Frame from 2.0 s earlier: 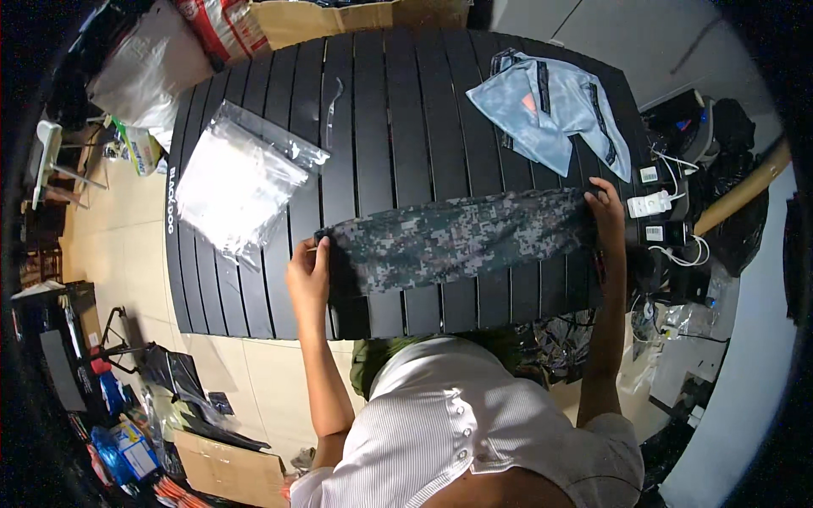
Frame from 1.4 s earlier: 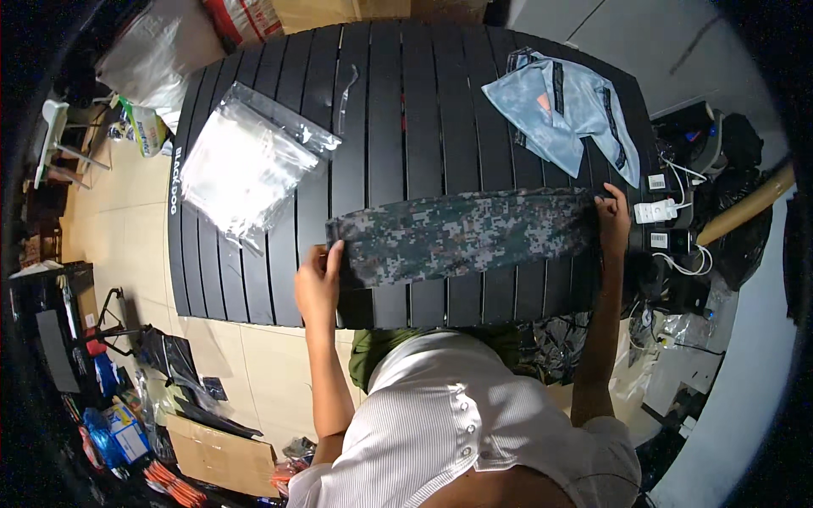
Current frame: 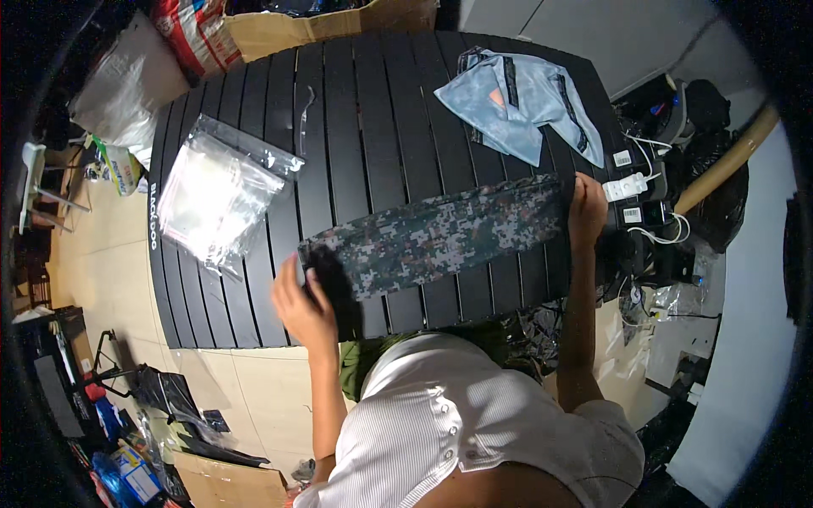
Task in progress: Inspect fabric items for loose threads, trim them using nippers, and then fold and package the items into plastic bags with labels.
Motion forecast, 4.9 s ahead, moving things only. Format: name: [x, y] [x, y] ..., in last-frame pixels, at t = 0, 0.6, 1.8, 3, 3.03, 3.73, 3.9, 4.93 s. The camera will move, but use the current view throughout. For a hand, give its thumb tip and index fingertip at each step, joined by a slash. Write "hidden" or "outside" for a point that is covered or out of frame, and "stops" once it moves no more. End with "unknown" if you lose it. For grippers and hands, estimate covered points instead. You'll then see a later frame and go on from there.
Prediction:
camouflage fabric sleeve: [438, 236] [448, 223] [370, 237] [347, 244] [348, 245] [384, 261] [380, 263] [387, 238]
left hand: [310, 273]/[294, 255] [313, 246]/[290, 220] [361, 234]/[362, 231] [378, 276]/[360, 254] [384, 280]/[362, 256] [405, 347]/[410, 327] [386, 322]/[384, 309] [340, 226]/[329, 214]
right hand: [574, 180]/[577, 172] [561, 217]/[567, 211] [496, 261]/[514, 225] [419, 230]/[408, 209] [424, 235]/[413, 213] [456, 323]/[444, 309] [446, 306]/[439, 293] [386, 211]/[380, 186]

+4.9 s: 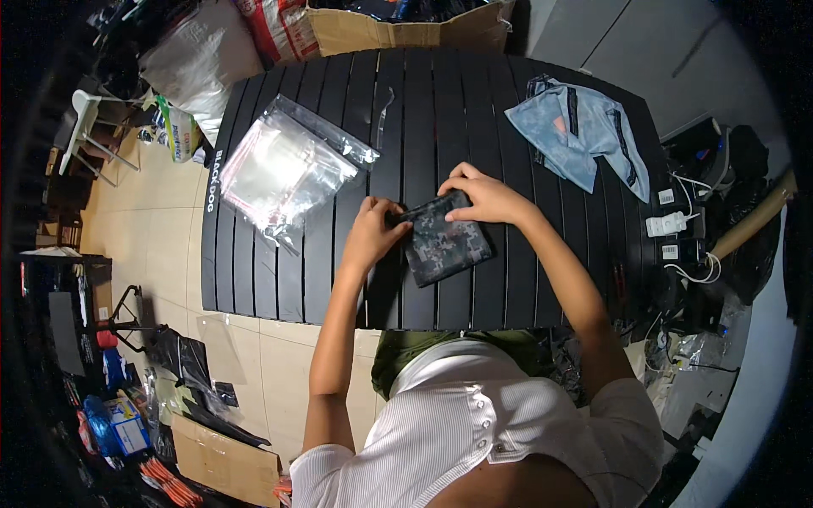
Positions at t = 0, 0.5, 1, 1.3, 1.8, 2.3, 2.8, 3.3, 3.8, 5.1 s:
camouflage fabric sleeve: [447, 239] [464, 205] stops
clear plastic bag: hidden hidden hidden hidden hidden hidden hidden [289, 186] [296, 193] [397, 210]
left hand: [404, 221]/[395, 208] [425, 224]/[426, 210] [429, 244]/[433, 231] [420, 243]/[419, 234] [308, 233]/[295, 211] [286, 225]/[279, 213] [290, 226]/[281, 212] [297, 248]/[282, 238] [328, 236]/[306, 222] [337, 208]/[340, 200]
right hand: [450, 214]/[447, 191] [489, 222]/[479, 194] [488, 245]/[487, 236] [486, 243]/[488, 236] [389, 255]/[374, 252] [299, 220]/[282, 210] [302, 200]/[300, 197] [310, 219]/[316, 203] [318, 211]/[316, 208] [416, 176]/[404, 175]

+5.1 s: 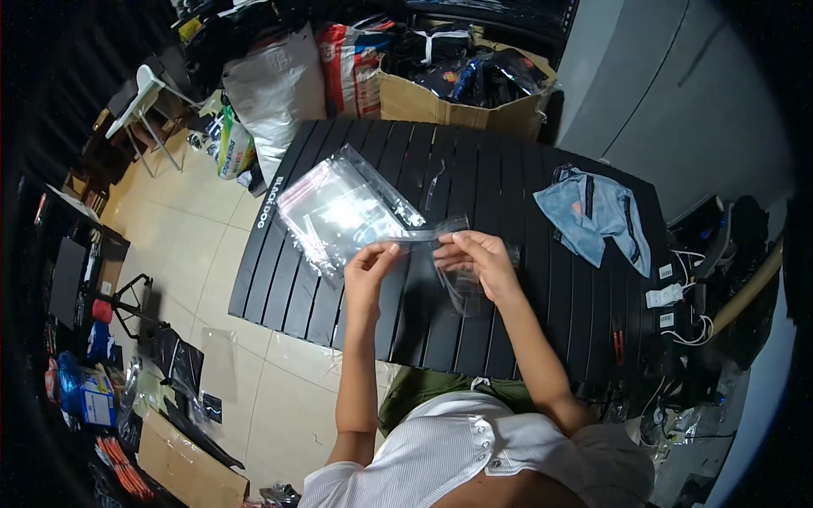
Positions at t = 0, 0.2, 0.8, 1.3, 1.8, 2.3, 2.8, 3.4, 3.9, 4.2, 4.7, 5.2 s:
camouflage fabric sleeve: [506, 264] [506, 264] [506, 264] [506, 264] [506, 264] [506, 264] [506, 264] [506, 264] [509, 263] [502, 266] [538, 293] [536, 295]
clear plastic bag: [438, 260] [430, 251] [391, 255] [426, 269] [414, 278] [437, 256] [437, 261] [451, 240] [477, 220] [470, 219] [485, 233] [489, 229]
left hand: [389, 249]/[390, 244] [391, 249]/[392, 251] [393, 253]/[393, 253] [376, 249]/[371, 235] [399, 263]/[419, 256] [435, 275]/[438, 254] [430, 293]/[441, 288] [435, 263]/[444, 235] [473, 256]/[481, 224] [465, 248]/[473, 221] [465, 249]/[492, 227] [468, 251]/[502, 224]
right hand: [460, 234]/[448, 233] [457, 258]/[464, 245] [413, 284]/[416, 269] [438, 262]/[435, 250] [429, 301]/[421, 284] [431, 304]/[423, 287] [427, 303]/[415, 276] [508, 315]/[495, 311] [489, 275]/[484, 281] [492, 272]/[494, 277] [553, 301]/[537, 285] [536, 296]/[523, 290]

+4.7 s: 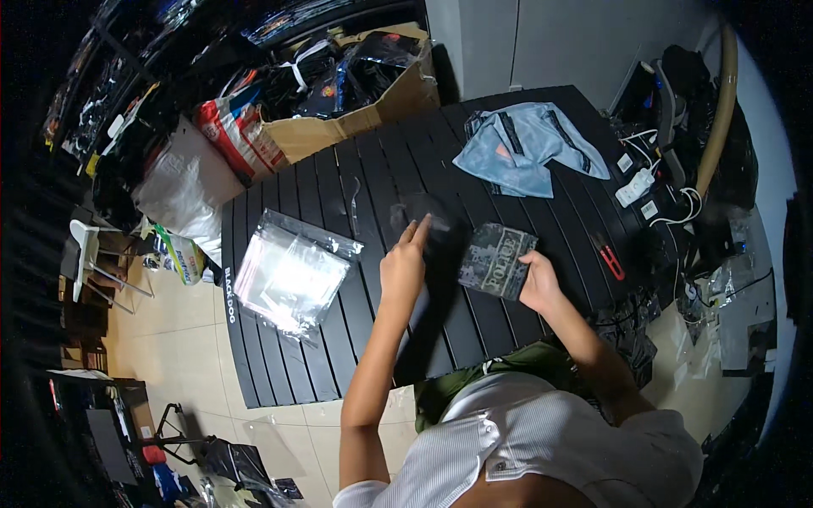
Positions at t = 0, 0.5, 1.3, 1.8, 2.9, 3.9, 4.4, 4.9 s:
camouflage fabric sleeve: [497, 260] [498, 262] [452, 243] [452, 242] [432, 249] [464, 253] [464, 260] [457, 264]
clear plastic bag: [422, 226] [423, 221] [416, 232] [429, 227] [422, 242] [459, 241] [458, 243] [453, 250]
left hand: [411, 251]/[425, 217] [414, 251]/[432, 210] [427, 277]/[434, 231] [436, 270]/[442, 225] [456, 285]/[461, 241] [424, 267]/[429, 245] [450, 262]/[432, 237] [440, 261]/[426, 239]
right hand: [522, 255]/[500, 246] [501, 260]/[486, 259] [465, 238]/[445, 235] [472, 236]/[450, 231] [468, 253]/[449, 250] [496, 252]/[475, 246] [489, 275]/[483, 254] [479, 286]/[475, 259]

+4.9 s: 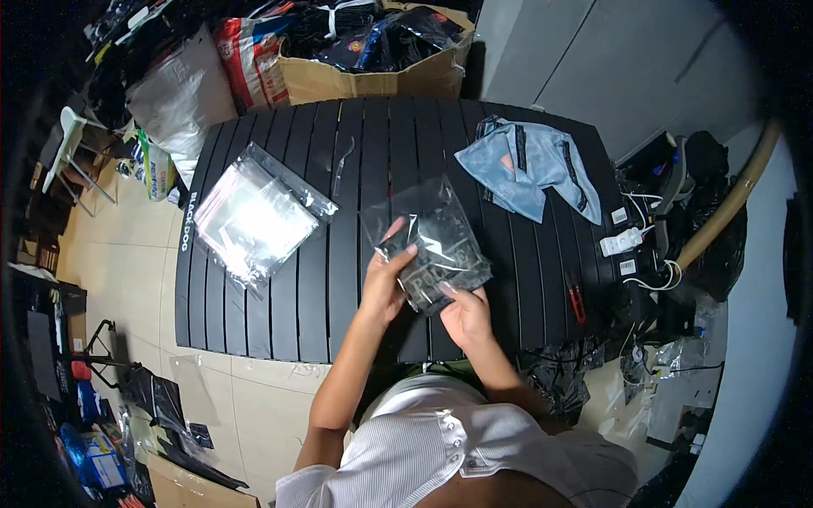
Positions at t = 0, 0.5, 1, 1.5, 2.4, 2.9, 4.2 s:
camouflage fabric sleeve: [437, 258] [451, 256] [447, 254] [439, 254] [435, 252] [441, 251] [442, 290]
clear plastic bag: [428, 241] [443, 247] [442, 250] [431, 247] [433, 247] [440, 258] [441, 283]
left hand: [413, 249]/[404, 222] [421, 262]/[419, 245] [425, 261]/[420, 241] [381, 235]/[410, 224] [428, 269]/[423, 253] [401, 252]/[424, 251] [366, 270]/[367, 255]
right hand: [444, 285]/[448, 258] [447, 282]/[450, 256] [444, 283]/[448, 257] [437, 291]/[447, 261] [441, 283]/[448, 254] [445, 280]/[452, 273] [488, 257]/[488, 246]

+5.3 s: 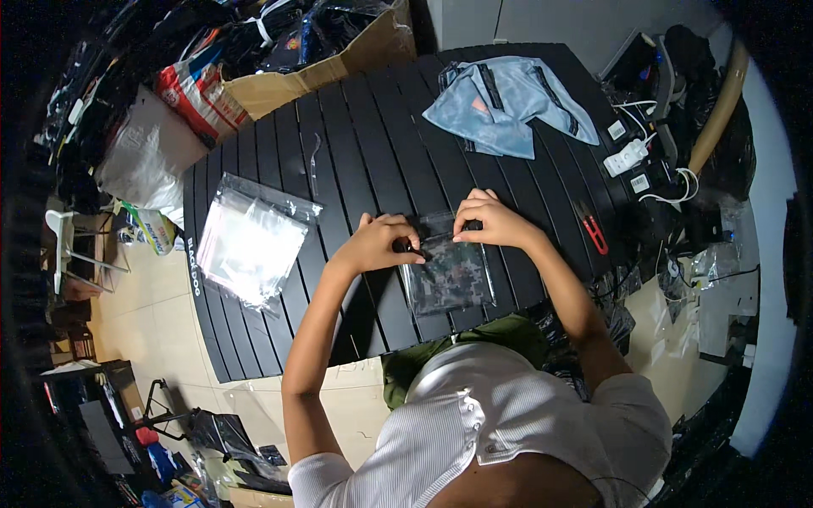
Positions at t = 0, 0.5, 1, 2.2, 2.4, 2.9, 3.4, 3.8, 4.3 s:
camouflage fabric sleeve: [448, 273] [455, 278] [458, 281] [432, 286] stops
clear plastic bag: [447, 264] [446, 273] [447, 277] [441, 276] [442, 278] [442, 281] [451, 272] [445, 281] [454, 267]
left hand: [419, 263]/[411, 245] [417, 265]/[411, 248] [412, 270]/[395, 258] [394, 252]/[383, 244] [399, 249]/[390, 248] stops
right hand: [460, 243]/[463, 234] [462, 257]/[464, 242] [463, 258]/[469, 244] [450, 254]/[452, 219] [427, 245]/[422, 235] [408, 248]/[406, 241] [448, 205]/[444, 200] [411, 244]/[410, 239] [546, 154]/[546, 155]

